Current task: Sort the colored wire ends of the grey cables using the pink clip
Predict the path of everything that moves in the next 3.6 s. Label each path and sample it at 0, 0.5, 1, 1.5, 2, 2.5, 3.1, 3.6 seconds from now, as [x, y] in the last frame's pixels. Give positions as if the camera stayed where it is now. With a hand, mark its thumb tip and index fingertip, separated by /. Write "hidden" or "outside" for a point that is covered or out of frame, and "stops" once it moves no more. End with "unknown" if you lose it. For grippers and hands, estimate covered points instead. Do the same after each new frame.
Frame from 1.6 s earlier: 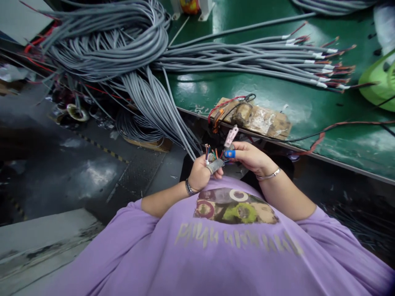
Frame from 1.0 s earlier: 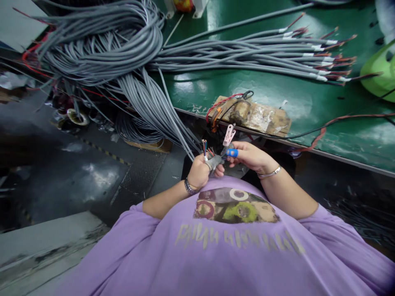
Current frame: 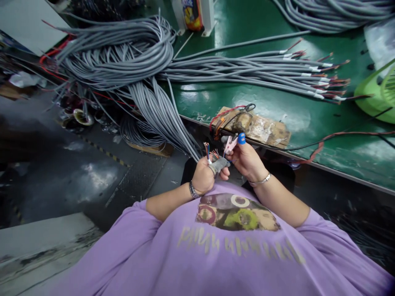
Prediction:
right hand: [243, 132]/[228, 145] [245, 130]/[230, 145] [241, 134]/[229, 145] [240, 130]/[227, 143] [238, 131]/[228, 141] [243, 133]/[228, 143] [231, 164]/[230, 164] [229, 152]/[231, 159]

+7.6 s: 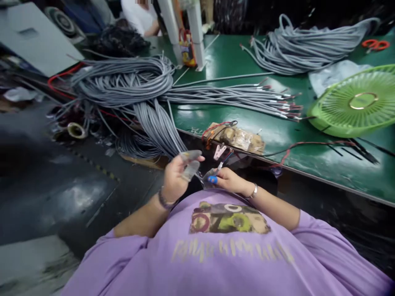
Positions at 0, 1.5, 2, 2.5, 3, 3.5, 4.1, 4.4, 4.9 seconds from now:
grey cable with colored wire ends: [202, 178] [201, 171] [206, 173] [204, 171] [205, 170] [210, 171] [210, 170] [210, 168] [211, 174]
left hand: [199, 161]/[199, 153] [205, 165]/[204, 170] [215, 173]/[212, 179] [209, 167]/[209, 173] [208, 167]/[205, 174] [214, 169]/[210, 173] [216, 168]/[211, 173] [216, 166]/[212, 171] [216, 171]/[210, 177]
right hand: [208, 180]/[209, 185] [211, 166]/[216, 168] [206, 166]/[210, 167] [210, 162]/[213, 165] [230, 149]/[223, 159] [226, 143]/[215, 155] [223, 141]/[218, 152] [224, 143]/[218, 153] [231, 141]/[220, 154]

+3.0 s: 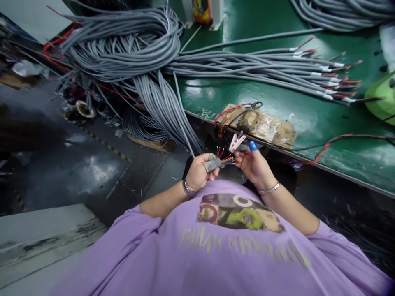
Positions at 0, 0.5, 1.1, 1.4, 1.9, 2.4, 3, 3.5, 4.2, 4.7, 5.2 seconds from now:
grey cable with colored wire ends: [217, 163] [224, 164] [223, 162] [224, 161] [224, 168] [225, 164] [225, 163] [223, 163] [223, 162] [222, 168] [223, 169]
left hand: [221, 160]/[217, 166] [229, 163]/[223, 166] [231, 161]/[224, 166] [231, 159]/[225, 164] [232, 166]/[223, 171] [232, 160]/[226, 167] [232, 160]/[225, 166] [228, 159]/[223, 165] [228, 159]/[224, 165] [227, 166]/[223, 174] [229, 167]/[223, 175]
right hand: [250, 139]/[239, 150] [246, 132]/[230, 145] [243, 129]/[234, 141] [244, 131]/[233, 143] [253, 130]/[237, 144] [245, 132]/[230, 142] [248, 130]/[233, 142] [247, 132]/[235, 143] [248, 129]/[235, 141] [233, 157]/[229, 161] [240, 146]/[242, 150]

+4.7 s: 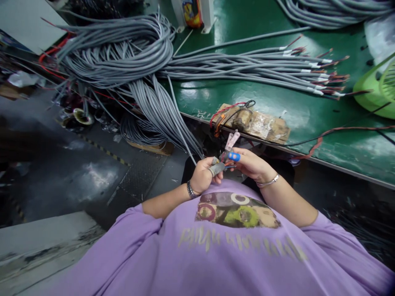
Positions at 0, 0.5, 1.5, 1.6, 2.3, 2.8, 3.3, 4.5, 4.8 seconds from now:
grey cable with colored wire ends: [220, 167] [221, 168] [221, 163] [220, 166] [217, 162] [216, 162] [217, 164] [211, 159] [211, 160]
left hand: [225, 164]/[220, 172] [226, 165]/[220, 174] [227, 160]/[221, 167] [225, 162]/[220, 169] [222, 159]/[218, 167] [220, 158]/[217, 164] [223, 160]/[219, 167] [215, 154]/[212, 159] [214, 156]/[210, 163]
right hand: [229, 156]/[226, 159] [235, 144]/[239, 149] [242, 128]/[227, 144] [243, 130]/[227, 146] [227, 157]/[228, 156] [225, 154]/[228, 157] [220, 157]/[223, 156] [221, 162]/[225, 164] [230, 157]/[230, 156]

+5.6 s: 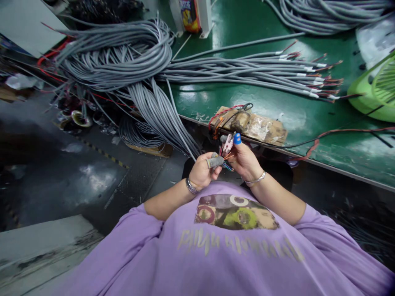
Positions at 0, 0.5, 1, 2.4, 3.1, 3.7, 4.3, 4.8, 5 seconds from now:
grey cable with colored wire ends: [218, 161] [217, 166] [217, 161] [215, 160] [212, 164] [221, 171] [224, 175] [220, 167] [221, 171]
left hand: [223, 158]/[218, 163] [221, 163]/[216, 167] [222, 156]/[217, 161] [219, 156]/[216, 161] [215, 161]/[212, 165] [233, 173]/[223, 176] [236, 181]/[226, 180] [228, 164]/[222, 170] [233, 175]/[224, 176]
right hand: [237, 131]/[224, 141] [244, 130]/[227, 142] [241, 132]/[225, 144] [238, 132]/[225, 143] [238, 143]/[225, 153] [222, 159]/[225, 158] [222, 163]/[226, 164] [228, 164]/[229, 163] [222, 166]/[225, 166]

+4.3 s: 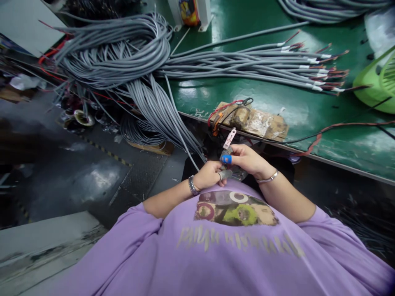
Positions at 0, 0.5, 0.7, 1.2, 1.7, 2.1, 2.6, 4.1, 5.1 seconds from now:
grey cable with colored wire ends: [223, 171] [219, 164] [220, 168] [217, 162] [218, 161] [218, 160] [219, 163] [220, 158] [220, 168]
left hand: [236, 177]/[226, 177] [228, 160]/[221, 166] [232, 171]/[224, 172] [222, 157]/[221, 168] [222, 158]/[220, 166] [224, 156]/[219, 165] [226, 160]/[220, 168] [226, 153]/[220, 163] [231, 168]/[222, 174]
right hand: [221, 159]/[225, 160] [227, 160]/[229, 159] [221, 162]/[224, 162] [223, 156]/[225, 156] [234, 135]/[226, 145] [232, 143]/[225, 149] [222, 156]/[223, 155] [238, 125]/[227, 140] [220, 159]/[223, 159]

